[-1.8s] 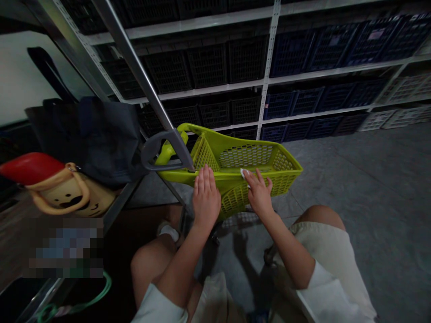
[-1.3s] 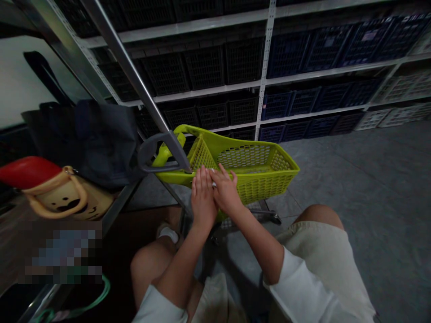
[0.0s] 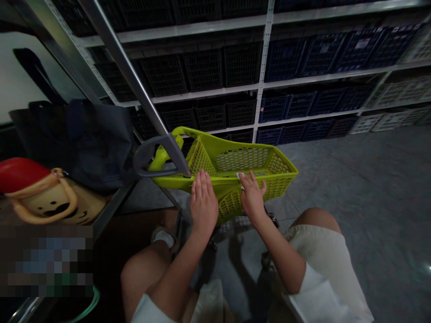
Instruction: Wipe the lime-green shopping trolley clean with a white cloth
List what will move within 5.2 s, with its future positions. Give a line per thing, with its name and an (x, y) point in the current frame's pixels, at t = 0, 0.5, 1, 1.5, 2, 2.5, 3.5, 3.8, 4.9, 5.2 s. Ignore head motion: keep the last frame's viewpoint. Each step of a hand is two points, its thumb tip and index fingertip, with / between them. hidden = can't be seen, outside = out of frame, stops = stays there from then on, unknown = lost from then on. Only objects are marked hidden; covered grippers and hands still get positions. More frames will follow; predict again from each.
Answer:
white cloth: (240, 177) (233, 176) (221, 176) (243, 178) (214, 178) (213, 177) (219, 176) (240, 177) (211, 175) (241, 177)
right hand: (244, 190)/(235, 174) (242, 192)/(231, 175) (227, 193)/(218, 175) (251, 192)/(242, 175) (225, 194)/(213, 175) (223, 192)/(214, 175) (228, 193)/(216, 175) (247, 190)/(239, 175) (216, 192)/(206, 175) (249, 196)/(239, 175)

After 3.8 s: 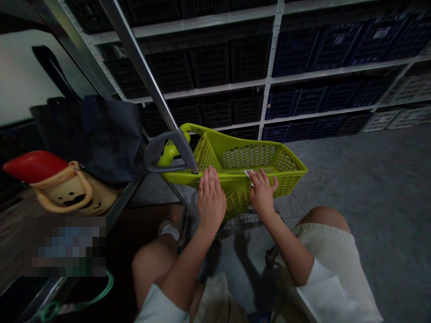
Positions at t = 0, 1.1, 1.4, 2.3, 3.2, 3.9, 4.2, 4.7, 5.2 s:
white cloth: (248, 173) (219, 171) (249, 173) (253, 173) (255, 174) (257, 173) (220, 172) (258, 173) (249, 175)
right hand: (254, 186)/(246, 171) (224, 188)/(214, 171) (257, 193)/(247, 171) (259, 192)/(251, 171) (257, 190)/(250, 171) (260, 189)/(254, 171) (229, 190)/(216, 172) (262, 189)/(254, 172) (257, 192)/(247, 173)

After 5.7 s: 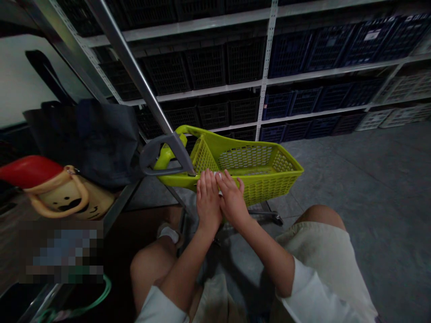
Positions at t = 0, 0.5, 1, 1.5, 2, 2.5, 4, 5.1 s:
white cloth: (218, 175) (261, 176) (230, 175) (247, 175) (242, 175) (222, 175) (253, 174) (223, 175)
right hand: (226, 193)/(215, 175) (266, 190)/(258, 173) (242, 192)/(229, 174) (250, 190)/(243, 174) (252, 191)/(242, 173) (232, 191)/(223, 174) (257, 190)/(249, 173) (236, 192)/(223, 175)

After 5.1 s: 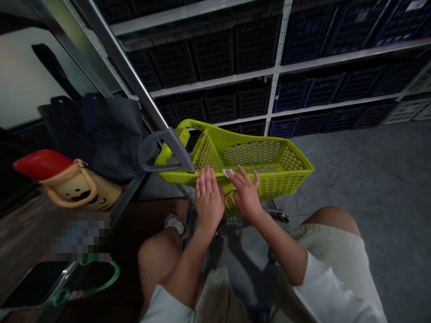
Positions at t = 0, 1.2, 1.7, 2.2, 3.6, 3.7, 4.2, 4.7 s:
lime-green shopping trolley: (233, 165) (226, 166) (221, 166) stops
white cloth: (226, 172) (254, 179) (248, 183) (274, 184) (277, 182) (251, 179) (289, 183) (256, 181)
left hand: (218, 188)/(212, 168) (205, 183)/(198, 164) (238, 196)/(242, 178) (240, 196)/(244, 177) stops
right hand: (239, 190)/(226, 172) (264, 197)/(252, 177) (263, 202)/(247, 182) (280, 201)/(271, 180) (281, 199)/(272, 180) (262, 197)/(252, 179) (296, 201)/(287, 182) (268, 199)/(256, 180)

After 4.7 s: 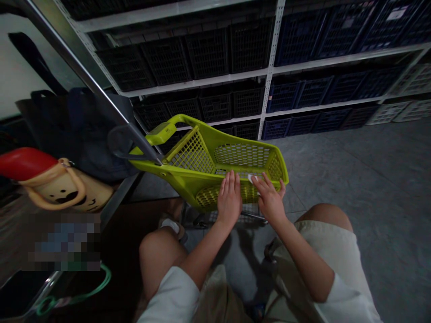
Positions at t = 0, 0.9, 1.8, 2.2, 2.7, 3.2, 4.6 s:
white cloth: (251, 179) (246, 178) (256, 179) (257, 179) (276, 181) (241, 178) (258, 180)
right hand: (263, 196)/(251, 178) (258, 196)/(245, 178) (267, 196)/(256, 179) (263, 193)/(255, 178) (287, 197)/(276, 180) (250, 194)/(238, 177) (262, 193)/(255, 178)

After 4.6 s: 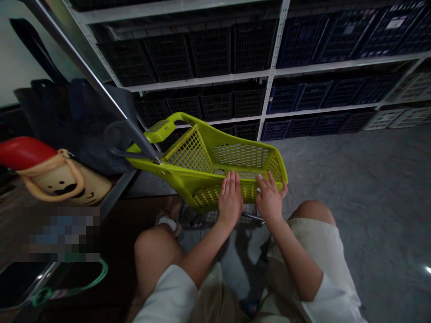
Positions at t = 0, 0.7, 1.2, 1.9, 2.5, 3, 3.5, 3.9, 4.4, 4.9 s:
white cloth: (258, 179) (278, 180) (264, 179) (250, 178) (242, 177) (281, 180) (253, 177) (278, 181) (263, 178) (270, 178)
right hand: (262, 191)/(255, 176) (279, 194)/(274, 178) (274, 196)/(264, 178) (262, 196)/(249, 178) (248, 192)/(239, 175) (284, 195)/(278, 178) (263, 197)/(251, 177) (278, 196)/(272, 179) (273, 198)/(262, 179) (262, 189)/(256, 174)

